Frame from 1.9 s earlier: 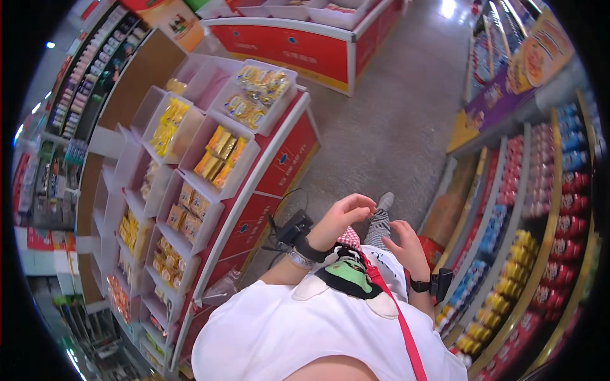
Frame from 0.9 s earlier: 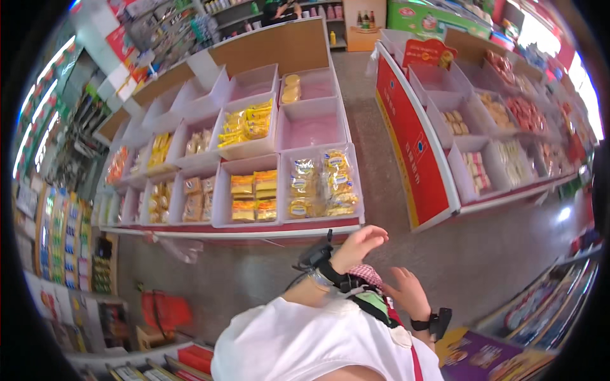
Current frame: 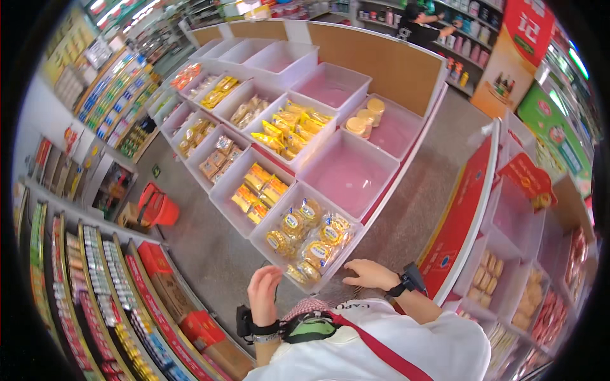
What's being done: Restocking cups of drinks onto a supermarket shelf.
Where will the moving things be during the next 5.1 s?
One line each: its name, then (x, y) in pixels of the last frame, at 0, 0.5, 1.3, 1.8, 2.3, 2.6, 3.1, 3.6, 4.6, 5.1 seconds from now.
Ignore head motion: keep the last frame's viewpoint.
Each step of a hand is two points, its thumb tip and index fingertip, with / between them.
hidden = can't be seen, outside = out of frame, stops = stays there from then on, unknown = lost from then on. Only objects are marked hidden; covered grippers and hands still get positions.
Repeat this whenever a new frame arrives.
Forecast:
green-label milk tea cup with gold lid: (356, 128) (356, 128) (354, 130) (359, 117) (373, 192) (372, 197) (382, 218) (375, 245) outside outside
green-label milk tea cup with gold lid: (366, 119) (366, 119) (366, 119) (366, 119) (366, 119) (366, 119) (365, 124) (362, 116) (312, 358) (257, 373)
left hand: (267, 274)/(272, 267) (265, 308)/(266, 298) (339, 275)/(327, 272) (365, 241)/(352, 239) (395, 195)/(351, 196) (398, 194)/(349, 197) (404, 211)/(349, 229) (393, 235)/(345, 264) outside outside
right hand: (344, 282)/(345, 268) (363, 215)/(360, 206) (356, 133)/(351, 122) (360, 128)/(355, 108) (391, 192)/(362, 174) (393, 198)/(362, 178) (359, 133)/(357, 116) (357, 117)/(359, 100) (325, 351)/(287, 345) (272, 368)/(243, 362)

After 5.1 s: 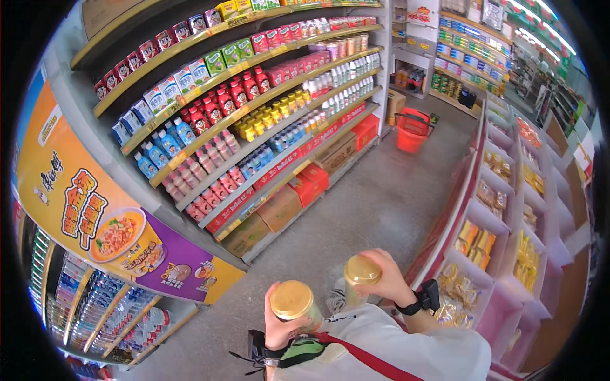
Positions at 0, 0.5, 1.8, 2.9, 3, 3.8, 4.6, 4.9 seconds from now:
green-label milk tea cup with gold lid: (295, 304) (323, 196) (385, 91) (366, 67) (367, 67) (374, 71) stops
green-label milk tea cup with gold lid: (360, 276) (389, 190) (435, 110) (379, 36) (378, 37) (371, 42) (375, 38) (375, 38)
left hand: (310, 319)/(281, 283) (329, 207)/(311, 179) (388, 94)/(383, 89) (370, 67)/(358, 64) (369, 67)/(359, 64) (378, 69)/(366, 69) stops
right hand: (358, 288)/(362, 257) (385, 202)/(397, 178) (432, 112)/(443, 107) (375, 43)/(381, 37) (374, 43)/(380, 36) (365, 43)/(367, 33) (366, 51)/(364, 49) (385, 66)/(378, 62)

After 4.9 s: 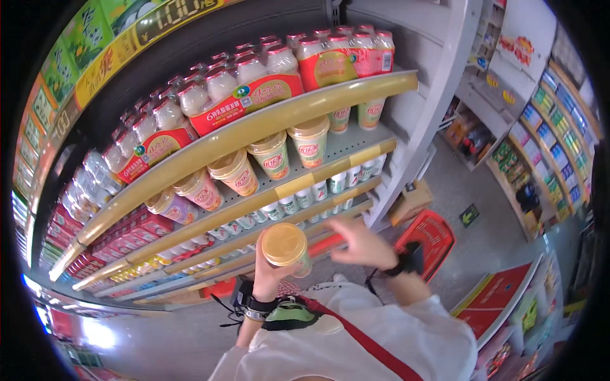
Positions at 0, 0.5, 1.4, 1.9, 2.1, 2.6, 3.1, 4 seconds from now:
green-label milk tea cup with gold lid: (287, 249) (361, 211) (355, 122) (346, 120) (347, 120) (346, 118) (346, 113) (345, 119)
left hand: (301, 268)/(274, 229) (319, 256)/(293, 208) (267, 253)/(262, 228) (265, 252)/(260, 228) (263, 253)/(259, 228) (262, 254)/(259, 229) (262, 256)/(258, 232) (266, 257)/(264, 233)
right hand: (332, 250)/(326, 220) (343, 232)/(361, 197) (347, 131)/(358, 108) (339, 126)/(355, 103) (341, 129)/(354, 107) (339, 131)/(356, 108) (338, 126)/(356, 109) (340, 134)/(352, 110)

